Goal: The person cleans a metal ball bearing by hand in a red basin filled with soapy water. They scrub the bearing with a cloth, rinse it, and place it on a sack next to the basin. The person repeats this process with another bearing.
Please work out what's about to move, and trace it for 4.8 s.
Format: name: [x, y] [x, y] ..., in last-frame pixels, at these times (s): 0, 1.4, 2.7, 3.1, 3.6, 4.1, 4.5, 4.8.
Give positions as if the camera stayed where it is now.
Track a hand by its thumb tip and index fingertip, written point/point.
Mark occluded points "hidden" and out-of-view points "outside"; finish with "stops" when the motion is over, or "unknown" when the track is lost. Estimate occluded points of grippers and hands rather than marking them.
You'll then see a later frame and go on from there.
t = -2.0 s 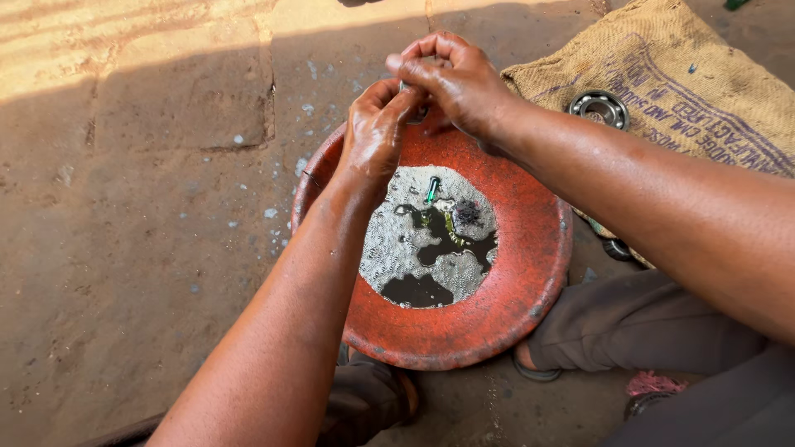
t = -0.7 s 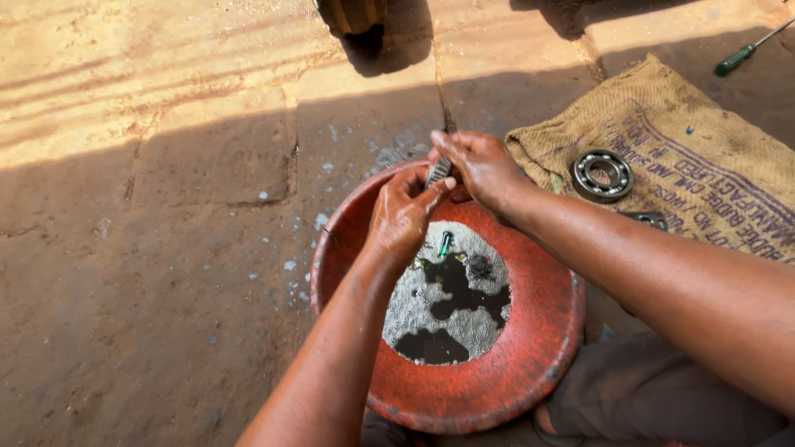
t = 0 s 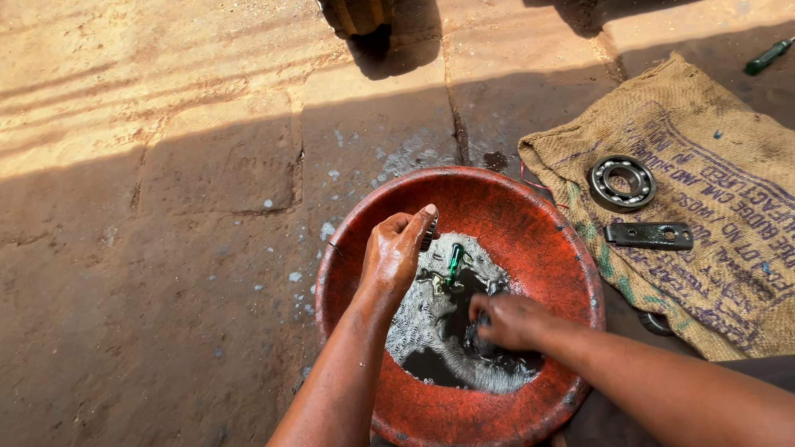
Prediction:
small metal bearing: [429, 232] hidden hidden [446, 213] [449, 205] [453, 198] [459, 196] [465, 198]
dark scrubbing cloth: [481, 333] [442, 202] [429, 195] [479, 175] [433, 185] [439, 186] [445, 178] [453, 177]
left hand: [431, 208]/[429, 240] [449, 216]/[460, 206] [445, 215]/[454, 211] [453, 205]/[454, 227] [440, 209]/[450, 202] [453, 210]/[447, 206] [447, 215]/[452, 212] [464, 219]/[464, 218]
right hand: [488, 331]/[486, 320] [428, 188]/[425, 174] [432, 171]/[414, 170] [480, 116]/[469, 126] [410, 158]/[406, 169] [428, 164]/[413, 177] [420, 176]/[404, 178] [437, 161]/[409, 174]

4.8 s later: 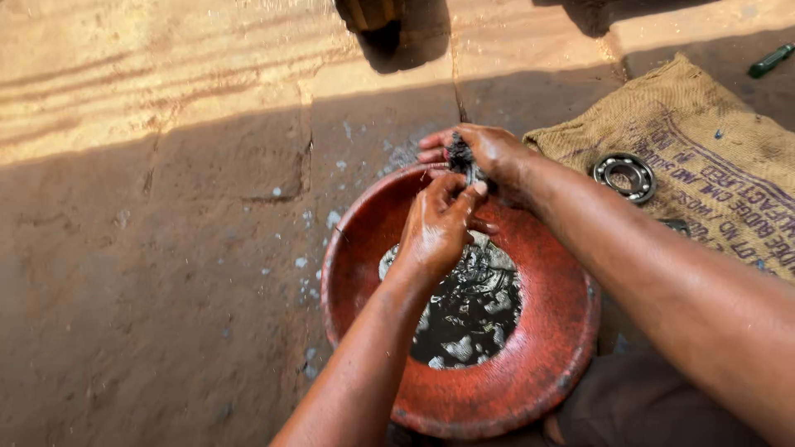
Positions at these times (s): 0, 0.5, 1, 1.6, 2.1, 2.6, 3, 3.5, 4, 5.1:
small metal bearing: [470, 178] hidden hidden hidden [434, 230] hidden hidden hidden hidden hidden
dark scrubbing cloth: [460, 153] [439, 190] [454, 179] [435, 184] [498, 245] [480, 305] [478, 320] [484, 311] [450, 209] hidden
left hand: [468, 197]/[468, 198] [457, 193]/[467, 197] [465, 188]/[472, 190] [453, 198]/[468, 190] [447, 229]/[441, 246] [439, 229]/[434, 249] [442, 228]/[433, 250] [433, 241]/[426, 247] [451, 223]/[455, 226] [463, 209]/[454, 202]
right hand: [444, 144]/[418, 156] [444, 167]/[425, 163] [426, 161]/[418, 164] [427, 168]/[411, 162] [478, 227]/[487, 247] [494, 304]/[489, 294] [487, 310]/[488, 316] [474, 298]/[467, 296] [430, 198]/[443, 197] [448, 175]/[444, 188]

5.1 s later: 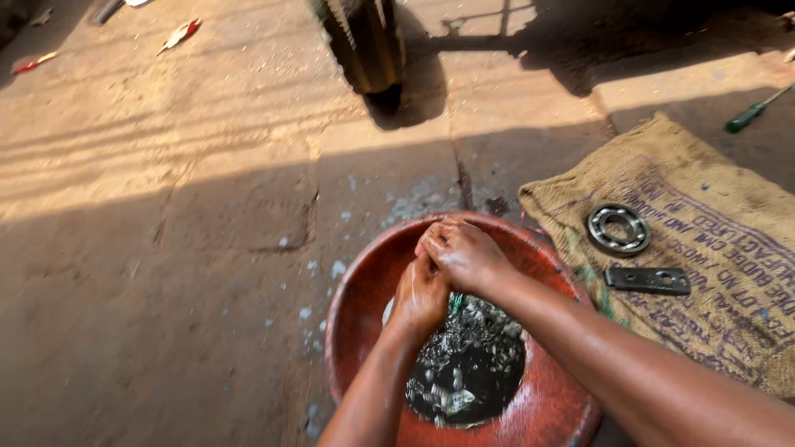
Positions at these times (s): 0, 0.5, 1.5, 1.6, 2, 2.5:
small metal bearing: hidden [447, 263] [445, 256] [445, 255] [419, 277] [428, 292]
dark scrubbing cloth: hidden [433, 242] [437, 242] [437, 242] [482, 294] [477, 365]
left hand: [456, 260]/[448, 252] [451, 266]/[447, 258] [441, 266]/[451, 262] [452, 266]/[452, 269] [446, 266]/[434, 294] [428, 292]/[425, 310]
right hand: [441, 226]/[438, 238] [420, 215]/[412, 233] [424, 229]/[417, 240] [428, 228]/[419, 241] [461, 265]/[469, 283] [486, 385]/[476, 367]

